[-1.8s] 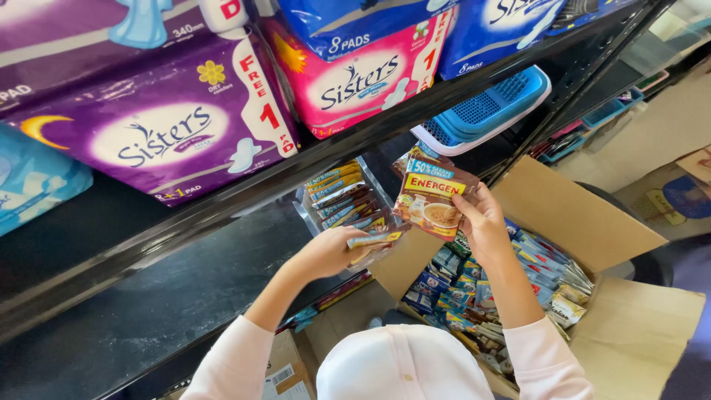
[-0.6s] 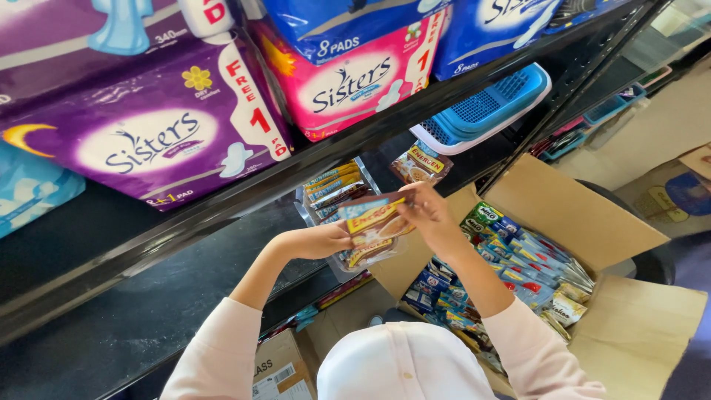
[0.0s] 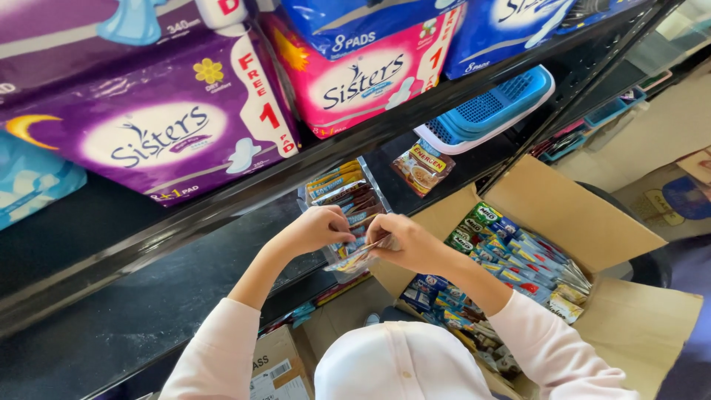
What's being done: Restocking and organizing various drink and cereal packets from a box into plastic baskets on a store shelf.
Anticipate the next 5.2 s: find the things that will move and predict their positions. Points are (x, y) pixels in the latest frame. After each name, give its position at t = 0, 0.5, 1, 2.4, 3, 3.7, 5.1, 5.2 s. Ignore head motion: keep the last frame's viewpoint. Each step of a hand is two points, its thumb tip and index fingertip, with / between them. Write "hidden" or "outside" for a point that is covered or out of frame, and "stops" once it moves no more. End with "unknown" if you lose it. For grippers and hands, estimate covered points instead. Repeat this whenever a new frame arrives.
left hand: (352, 241)/(347, 237) (352, 234)/(348, 229) (355, 221)/(347, 221) (319, 160)/(321, 157) (348, 177)/(343, 157) (353, 194)/(351, 181) (367, 224)/(361, 202) (366, 217)/(363, 202)

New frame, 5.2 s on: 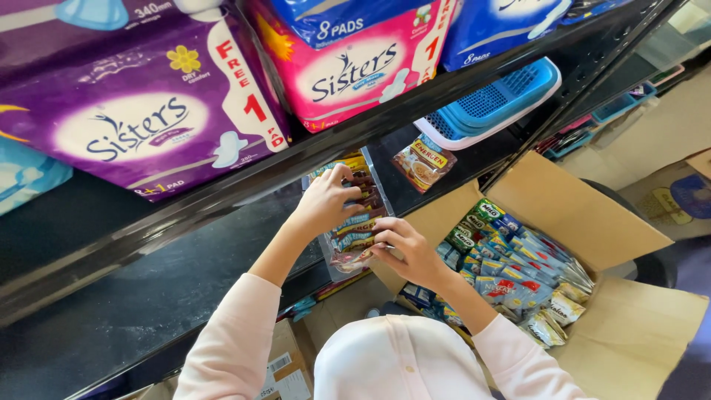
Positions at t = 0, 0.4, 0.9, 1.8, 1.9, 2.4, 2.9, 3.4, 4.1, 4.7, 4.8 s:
left hand: (361, 210)/(358, 196) (356, 210)/(356, 200) (359, 199)/(369, 178) (360, 225)/(361, 214) (363, 227)/(361, 214) (362, 238)/(372, 216) (357, 227)/(370, 209) (360, 240)/(366, 224) (359, 236)/(369, 205) (354, 232)/(363, 210) (352, 238)/(360, 218)
right hand: (375, 251)/(378, 243) (377, 250)/(376, 236) (378, 247)/(375, 235) (386, 257)/(381, 249) (388, 258)/(378, 248) (379, 261)/(375, 248) (366, 257)/(359, 249) (371, 258)/(365, 249) (357, 281)/(356, 249) (357, 281)/(352, 264) (359, 273)/(354, 259)

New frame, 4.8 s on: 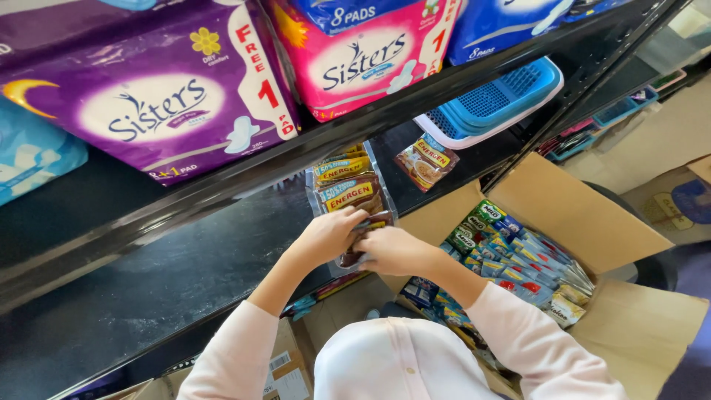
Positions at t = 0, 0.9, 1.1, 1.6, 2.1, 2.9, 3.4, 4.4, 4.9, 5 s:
brown Energen sachet: (425, 162) (425, 162) (425, 162) (425, 162) (425, 162) (425, 162) (425, 162) (421, 189) (359, 241) (355, 239)
left hand: (356, 235)/(365, 215) (351, 222)/(359, 216) (357, 221)/(356, 218) (344, 204)/(350, 182) (350, 206)/(352, 185) (359, 199)/(372, 186) (358, 190)/(363, 178) (361, 259)/(382, 199) (354, 234)/(380, 200) (354, 231)/(376, 201)
right hand: (362, 270)/(358, 256) (366, 250)/(368, 230) (367, 248)/(367, 224) (364, 246)/(368, 210) (364, 245)/(362, 208) (358, 250)/(348, 223) (361, 247)/(348, 221) (439, 180)/(438, 176) (376, 225)/(370, 219) (371, 223)/(365, 217)

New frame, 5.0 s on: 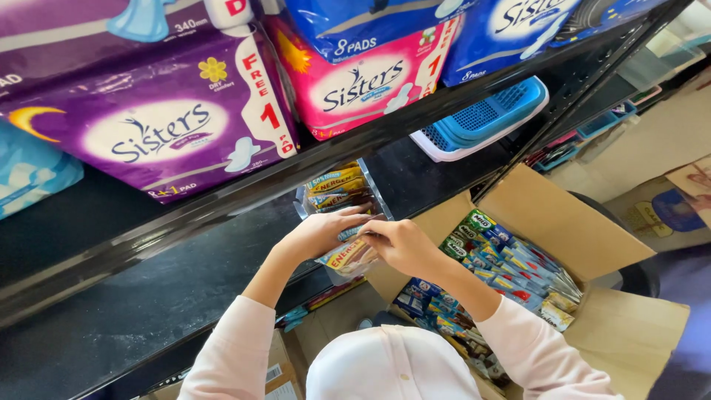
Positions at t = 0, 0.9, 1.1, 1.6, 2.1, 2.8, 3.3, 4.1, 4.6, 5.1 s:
brown Energen sachet: (351, 256) (364, 269) (364, 269) (364, 269) (364, 269) hidden hidden hidden hidden hidden
clear plastic bin of sachets: (343, 218) (353, 223) (348, 227) (218, 270) (164, 245) (126, 243) (140, 227) stops
small blue plastic basket: (484, 113) (484, 113) (484, 113) (484, 113) (484, 113) (484, 113) (484, 113) (485, 264) (476, 313) (455, 296)
left hand: (350, 246)/(371, 217) (375, 286)/(306, 248) (376, 285)/(324, 253) (268, 298)/(200, 321) (198, 240)/(125, 278) (170, 216)/(102, 252) (271, 240)/(238, 230) (429, 260)/(428, 240) (434, 315)/(431, 298) (422, 302)/(413, 295)
right hand: (367, 239)/(361, 233) (380, 279)/(377, 219) (370, 281)/(373, 228) (246, 304)/(240, 248) (261, 273)/(255, 245) (309, 251)/(303, 232) (346, 145)/(350, 138) (480, 346)/(481, 330) (497, 338)/(492, 331) (519, 286)/(518, 270)

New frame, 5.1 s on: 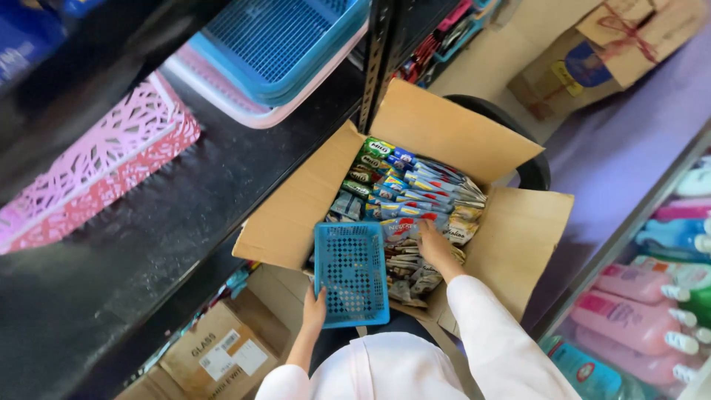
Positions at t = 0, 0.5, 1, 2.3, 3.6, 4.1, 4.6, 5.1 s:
small blue plastic basket: (351, 273) (352, 272) (355, 270) (141, 249) (113, 262) stops
light blue Nescafe packets: (411, 228) (412, 229) (414, 225) (346, 203) (152, 157) (122, 185) stops
light blue Nescafe packet: hidden hidden hidden (398, 218) (398, 218) (399, 223) (381, 233) (257, 196)
left hand: (322, 286)/(316, 278) (325, 288)/(307, 277) (330, 279)/(312, 268) (134, 303)/(115, 295) (176, 161)/(112, 181) (348, 242)/(329, 213) (372, 241)/(369, 233) (242, 198)/(227, 189)
right hand: (420, 241)/(419, 222) (431, 228)/(428, 219) (429, 220)/(430, 219) (385, 194)/(387, 183) (419, 205)/(421, 196) (408, 221)/(406, 210) (384, 237)/(381, 231) (419, 220)/(419, 202)

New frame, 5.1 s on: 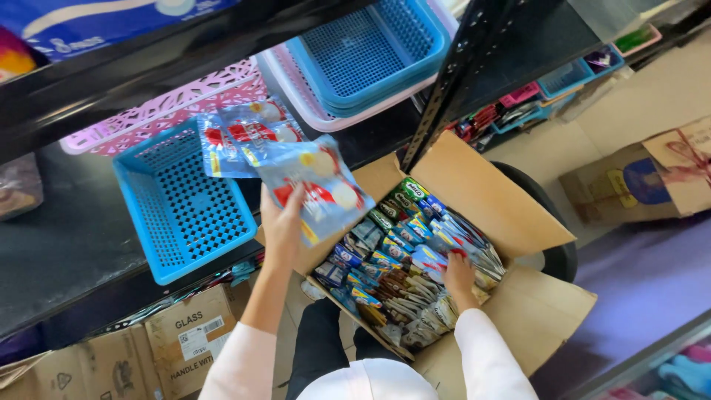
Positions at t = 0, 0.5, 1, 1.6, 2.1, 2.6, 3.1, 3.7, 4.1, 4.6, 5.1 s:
light blue Nescafe packet: (312, 189) (290, 124) (290, 124) hidden hidden hidden hidden hidden hidden hidden hidden
light blue Nescafe packet: (432, 263) (426, 240) (406, 229) (279, 134) (289, 132) (313, 132) stops
light blue Nescafe packet: hidden hidden (446, 244) (439, 250) (434, 252) (437, 233) (398, 232) (238, 113) (250, 123) (264, 131) (261, 112)
left hand: (300, 186)/(289, 173) (346, 179)/(325, 147) (384, 244)/(379, 237) (259, 163)/(248, 150) (297, 169)/(302, 137) (399, 253)/(405, 219) (384, 231)/(377, 221) (239, 137)/(215, 132) (246, 148)/(240, 143) (247, 153)/(241, 148) (274, 132)/(267, 128)
right hand: (440, 269)/(446, 252) (434, 244)/(441, 238) (451, 224)/(449, 221) (447, 262)/(459, 236) (444, 259)/(448, 247) (451, 235)/(449, 226) (450, 217)/(457, 207) (450, 259)/(460, 237) (446, 255)/(456, 239) (446, 254)/(456, 239) (444, 255)/(447, 247)

